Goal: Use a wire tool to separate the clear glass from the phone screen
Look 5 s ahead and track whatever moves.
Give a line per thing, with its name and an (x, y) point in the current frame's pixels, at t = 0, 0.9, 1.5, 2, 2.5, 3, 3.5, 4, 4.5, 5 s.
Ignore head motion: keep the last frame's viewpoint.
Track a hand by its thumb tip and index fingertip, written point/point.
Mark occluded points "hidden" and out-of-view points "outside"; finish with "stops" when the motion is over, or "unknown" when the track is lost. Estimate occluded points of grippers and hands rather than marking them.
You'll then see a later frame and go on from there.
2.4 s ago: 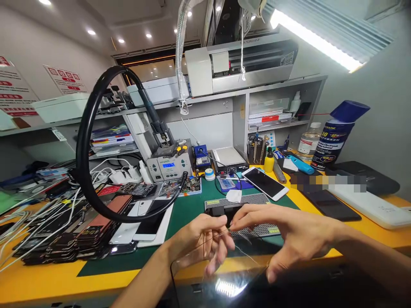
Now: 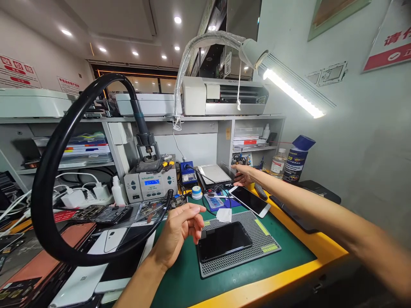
black-edged clear glass panel: hidden hidden hidden hidden hidden (212, 212) (222, 208) (223, 211) (223, 220) (221, 218)
clear plastic backing film: hidden hidden hidden hidden (144, 215) (195, 210) (199, 198) (202, 195) (219, 222) (219, 221)
left hand: (200, 206)/(206, 209) (202, 207)/(206, 211) (175, 192)/(173, 194) (158, 207)/(155, 201) (150, 214)/(147, 210) (199, 205)/(203, 211) (205, 177)/(199, 179) (207, 195)/(204, 199) (221, 214)/(217, 220) (216, 207)/(214, 215)
right hand: (231, 170)/(232, 174) (231, 166)/(232, 168) (232, 165)/(237, 177) (234, 192)/(245, 204) (233, 189)/(245, 201) (229, 207)/(221, 201) (230, 203)/(232, 207) (221, 199)/(223, 206) (227, 187)/(223, 194) (228, 184)/(228, 188)

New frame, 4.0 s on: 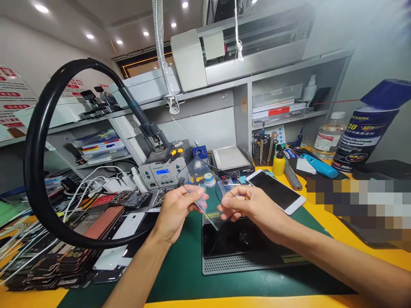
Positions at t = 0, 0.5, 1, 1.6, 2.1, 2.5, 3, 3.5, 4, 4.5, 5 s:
black-edged clear glass panel: (223, 212) (222, 224) (220, 221) (211, 209) (194, 196) (189, 193) (176, 188) (182, 191) (196, 199) (184, 191) (183, 191)
clear plastic backing film: (200, 190) (218, 225) (217, 223) (209, 212) (193, 198) (187, 194) (176, 189) (182, 192) (195, 199) (184, 191) (182, 191)
small glass bottle: hidden hidden hidden hidden hidden (296, 140) (236, 199) (210, 204) stops
black brush cap: hidden hidden hidden hidden hidden (302, 135) (237, 188) (211, 197) (207, 196) stops
left hand: (205, 191)/(205, 194) (219, 216)/(217, 221) (213, 208)/(215, 214) (202, 199)/(204, 200) (185, 186)/(188, 187) (179, 184)/(182, 186) (167, 182)/(171, 183) (172, 183)/(178, 185) (186, 191)/(191, 193) (175, 184)/(177, 185) (173, 184)/(176, 186)
right hand: (220, 198)/(226, 204) (228, 183)/(227, 190) (232, 177)/(234, 182) (291, 128)/(293, 129) (274, 146)/(277, 143) (298, 133)/(302, 134) (233, 190)/(243, 195) (203, 199)/(208, 196) (219, 176)/(217, 182) (226, 215)/(212, 213) (213, 202)/(218, 205)

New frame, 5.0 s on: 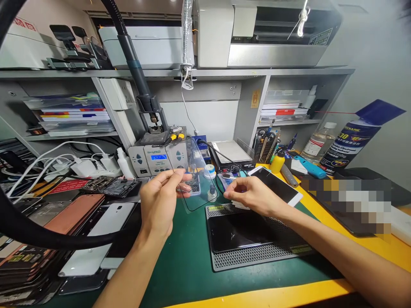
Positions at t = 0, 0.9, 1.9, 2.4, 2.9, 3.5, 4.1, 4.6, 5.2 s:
black-edged clear glass panel: (196, 180) (193, 177) (191, 176) (193, 174) (191, 177) (199, 185) (225, 197) (234, 210) (243, 213)
clear plastic backing film: (195, 180) (192, 177) (191, 176) (193, 174) (191, 177) (199, 185) (222, 198) (231, 212) (239, 215)
left hand: (186, 170)/(186, 173) (185, 169)/(182, 171) (184, 169)/(182, 171) (182, 167)/(180, 165) (178, 167)/(179, 166) (187, 170)/(188, 168) (217, 188)/(216, 193) (221, 198)/(219, 203) (223, 203)/(227, 210)
right hand: (224, 194)/(228, 197) (230, 191)/(237, 198) (231, 183)/(244, 199) outside unknown

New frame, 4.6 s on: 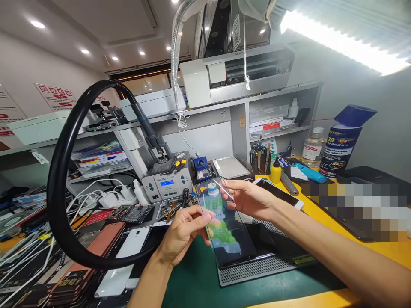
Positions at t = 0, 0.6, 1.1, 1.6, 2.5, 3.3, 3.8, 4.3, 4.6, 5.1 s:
black-edged clear glass panel: (226, 224) (236, 226) (235, 226) (236, 224) (234, 223) (225, 210) (233, 214) (239, 212) (242, 211) (246, 209)
clear plastic backing film: (223, 226) (233, 228) (230, 228) (232, 226) (229, 226) (211, 208) (211, 210) (213, 209) (195, 205) (159, 222)
left hand: (213, 215)/(215, 220) (215, 219)/(219, 224) (214, 222)/(217, 225) (216, 223)/(217, 226) (216, 217)/(218, 224) (209, 206)/(211, 211) (199, 203)/(209, 209) (185, 198)/(204, 211) (176, 198)/(190, 203) (156, 217)/(154, 216)

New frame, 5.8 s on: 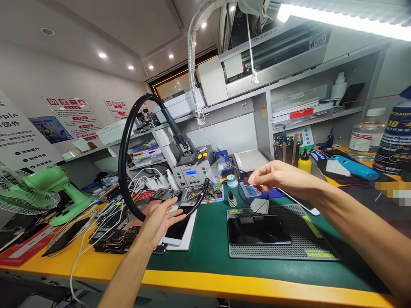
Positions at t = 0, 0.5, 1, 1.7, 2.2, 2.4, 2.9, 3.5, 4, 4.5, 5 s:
black-edged clear glass panel: (253, 198) (254, 204) (255, 230) stops
left hand: (176, 196)/(176, 197) (194, 202)/(191, 194) (248, 255)/(241, 220) (243, 243)/(246, 210) (242, 244)/(245, 211) (242, 245)/(243, 210) (222, 209)/(221, 199) (235, 203)/(232, 198) (235, 203)/(233, 198) stops
right hand: (251, 184)/(255, 190) (257, 196)/(260, 201) (284, 248)/(271, 241) (270, 185)/(270, 188) (276, 181)/(277, 186) (276, 181)/(278, 184) (242, 194)/(242, 195) (228, 198)/(233, 196) (229, 199)/(232, 195) (233, 204)/(235, 198) (233, 205)/(234, 199)

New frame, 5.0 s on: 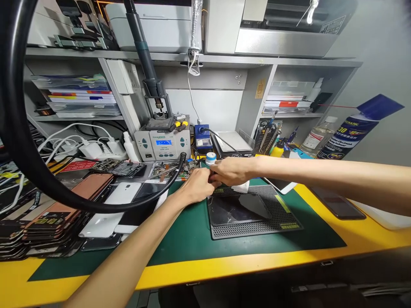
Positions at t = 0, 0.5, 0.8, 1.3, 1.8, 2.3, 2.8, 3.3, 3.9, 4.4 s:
black brush cap: (212, 176) (213, 175) (213, 175) (212, 175) (212, 174) (213, 171) (214, 169) (217, 165) (220, 164) (240, 175)
left hand: (218, 184)/(215, 178) (219, 183)/(215, 178) (219, 183)/(215, 179) (219, 182)/(214, 177) (218, 183)/(215, 178) (219, 183)/(215, 178) (218, 182)/(215, 178) (218, 184)/(214, 181) (200, 186)/(203, 185) (219, 230)/(216, 200)
right hand: (215, 184)/(216, 178) (215, 180)/(219, 174) (214, 179)/(218, 173) (215, 176)/(221, 173) (213, 177)/(221, 176) (216, 177)/(215, 176) (218, 173)/(214, 172) (219, 169)/(216, 167) (221, 165)/(219, 164) (241, 174)/(239, 175)

